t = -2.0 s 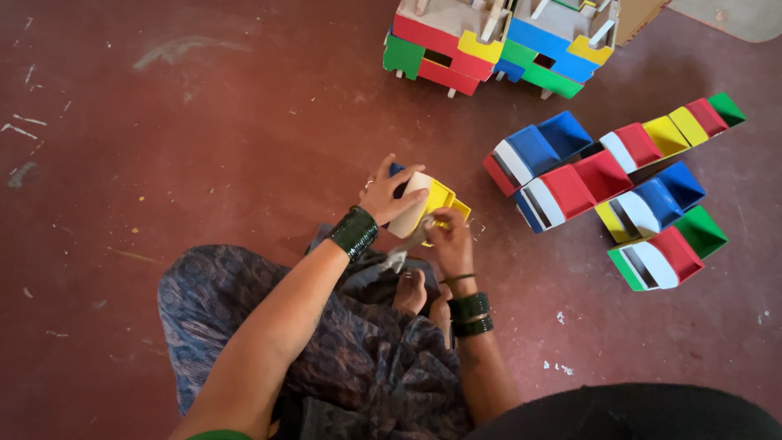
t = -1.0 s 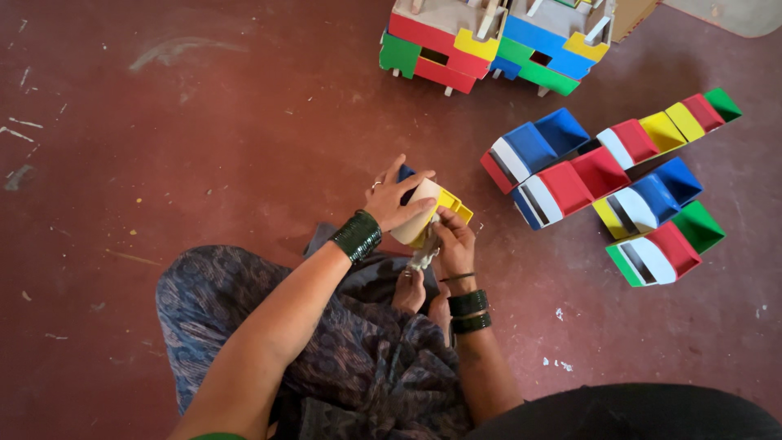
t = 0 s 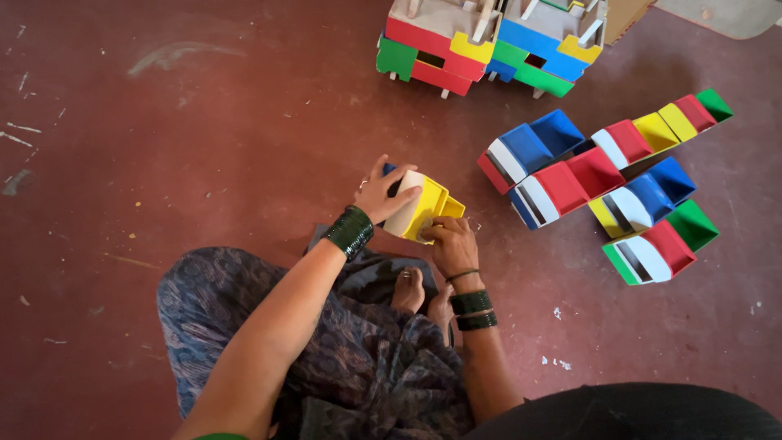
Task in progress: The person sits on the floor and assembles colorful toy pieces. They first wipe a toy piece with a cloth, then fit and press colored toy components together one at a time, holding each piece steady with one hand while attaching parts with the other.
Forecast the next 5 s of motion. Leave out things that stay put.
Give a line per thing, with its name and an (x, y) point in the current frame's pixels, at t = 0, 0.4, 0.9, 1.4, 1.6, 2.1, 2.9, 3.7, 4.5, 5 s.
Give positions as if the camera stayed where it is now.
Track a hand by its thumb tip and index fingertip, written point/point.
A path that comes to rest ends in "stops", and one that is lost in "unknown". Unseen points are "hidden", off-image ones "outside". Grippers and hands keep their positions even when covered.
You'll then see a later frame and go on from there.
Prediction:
small grey cloth: (429, 232) (433, 222) (451, 204) (453, 217) (445, 226) (433, 238) (429, 254) (415, 251) (425, 252) (401, 253)
left hand: (419, 193)/(413, 167) (422, 198)/(418, 170) (425, 204)/(421, 175) (432, 212)/(430, 181) (427, 208)/(425, 177) (426, 202)/(421, 173) (428, 203)/(423, 173) (438, 215)/(436, 182) (422, 196)/(417, 167) (426, 202)/(421, 172)
right hand: (436, 236)/(425, 234) (457, 221)/(449, 213) (445, 224)/(449, 204) (452, 220)/(455, 211) (444, 224)/(445, 217) (431, 241)/(433, 236) (425, 245)/(425, 239) (453, 215)/(455, 209) (429, 236)/(428, 230) (421, 229)/(424, 223)

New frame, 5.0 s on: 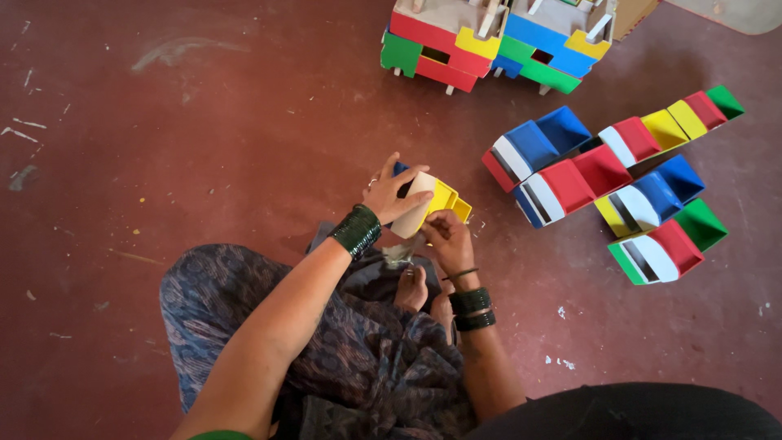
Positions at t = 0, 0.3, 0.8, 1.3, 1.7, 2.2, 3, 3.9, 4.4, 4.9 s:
small grey cloth: (404, 251) (420, 252) (450, 229) (420, 250) (433, 247) (429, 247) (446, 223) (473, 224) (455, 220) (467, 216)
left hand: (430, 199)/(425, 169) (440, 214)/(439, 180) (438, 213)/(438, 181) (428, 195)/(423, 166) (440, 214)/(439, 180) (432, 204)/(430, 172) (435, 206)/(433, 175) (434, 211)/(426, 168) (434, 218)/(430, 173) (437, 224)/(437, 179)
right hand: (424, 226)/(427, 220) (451, 213)/(455, 208) (464, 216)/(464, 209) (430, 234)/(431, 226) (459, 212)/(462, 206) (432, 222)/(436, 214) (448, 224)/(448, 209) (481, 221)/(484, 209) (474, 212)/(440, 205) (494, 214)/(445, 202)

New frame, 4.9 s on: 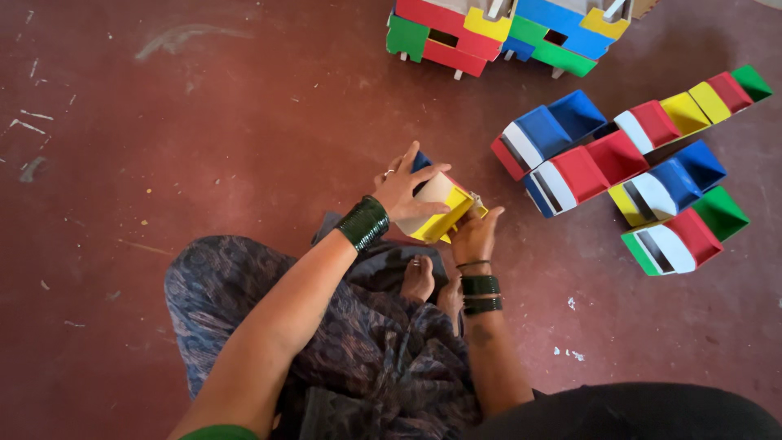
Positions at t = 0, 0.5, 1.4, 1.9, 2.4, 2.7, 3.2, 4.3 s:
yellow, white and blue toy truck: (439, 202) (440, 200) (436, 200) (435, 199) (433, 197) (420, 187) (422, 193) (428, 192)
small grey cloth: (475, 205) (464, 216) (445, 233) (449, 228) (449, 234) (432, 230) (450, 219) (439, 233)
left hand: (444, 214)/(444, 167) (442, 222)/(447, 175) (435, 212)/(436, 166) (435, 208)/(435, 163) (449, 204)/(433, 149) (429, 197)/(410, 140) (424, 202)/(421, 144) (428, 211)/(439, 154)
right hand: (503, 203)/(453, 190) (453, 210)/(442, 195) (429, 241)/(433, 221) (421, 246)/(430, 219) (431, 234)/(434, 230) (424, 236)/(425, 230) (459, 232)/(455, 208) (423, 248)/(427, 226)

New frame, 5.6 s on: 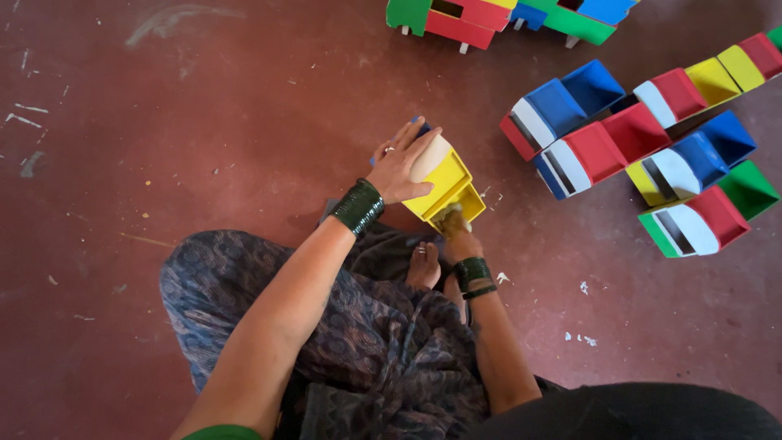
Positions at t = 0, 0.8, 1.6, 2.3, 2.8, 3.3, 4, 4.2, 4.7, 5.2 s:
small grey cloth: (452, 214) (449, 222) (443, 218) (457, 207) (465, 214) (455, 207) (450, 217) (444, 219) (457, 211) (469, 203)
left hand: (429, 190)/(437, 130) (437, 201)/(452, 141) (432, 193)/(442, 133) (428, 182)/(429, 123) (429, 183)/(430, 123) (427, 181)/(427, 121) (431, 186)/(434, 125) (432, 189)/(438, 128) (435, 192)/(443, 132) (439, 193)/(449, 134)
right hand: (434, 232)/(430, 206) (440, 217)/(449, 189) (432, 225)/(431, 213) (475, 201)/(478, 194) (488, 201)/(487, 197) (477, 202)/(477, 197) (466, 212)/(457, 203) (441, 219)/(439, 211) (447, 192)/(450, 170) (448, 224)/(456, 203)

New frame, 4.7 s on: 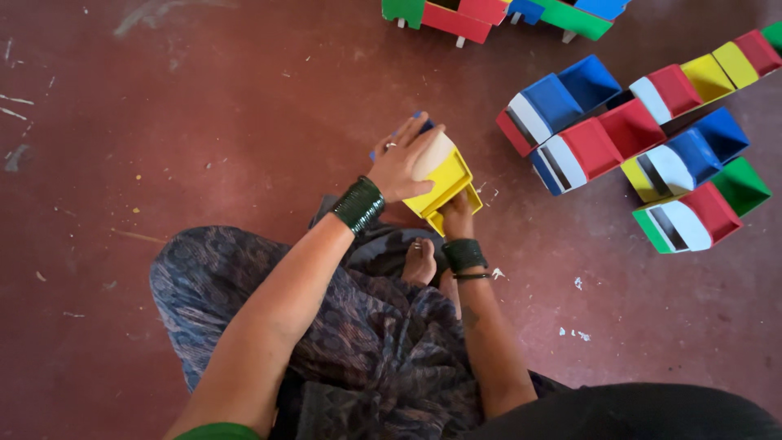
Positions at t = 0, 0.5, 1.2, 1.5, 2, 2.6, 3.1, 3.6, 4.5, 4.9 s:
small grey cloth: (452, 207) (464, 199) (460, 201) (441, 217) (441, 212) (441, 211) (439, 210) (442, 208) (445, 223) (443, 217)
left hand: (431, 188)/(439, 127) (434, 189)/(445, 129) (433, 190)/(444, 130) (428, 186)/(437, 126) (428, 186)/(437, 126) (427, 187)/(435, 126) (427, 184)/(433, 123) (427, 182)/(432, 122) (437, 196)/(452, 137) (435, 194)/(448, 133)
right hand: (442, 188)/(445, 165) (444, 220)/(451, 198) (446, 220)/(449, 199) (430, 214)/(431, 197) (435, 214)/(434, 196) (424, 232)/(426, 208) (424, 237)/(424, 205) (421, 235)/(425, 208) (438, 228)/(449, 192) (443, 218)/(453, 186)

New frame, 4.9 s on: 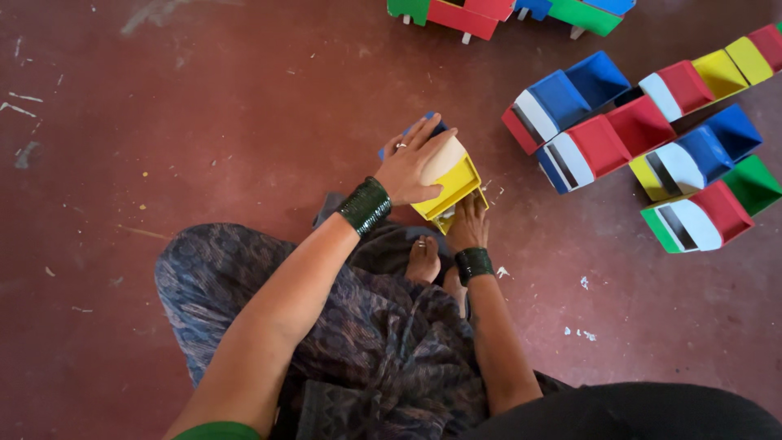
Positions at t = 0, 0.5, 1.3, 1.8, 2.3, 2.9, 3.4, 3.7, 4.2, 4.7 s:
small grey cloth: (448, 215) (461, 212) (458, 208) (480, 192) (478, 186) (462, 212) (455, 217) (447, 212) hidden hidden
right hand: (449, 216)/(458, 184) (437, 235)/(444, 212) (454, 207)/(453, 197) (469, 205)/(468, 180) (467, 201)/(463, 183) (453, 227)/(446, 215) (444, 226)/(440, 216) (445, 203)/(447, 189) (439, 207)/(447, 172) (449, 204)/(454, 172)

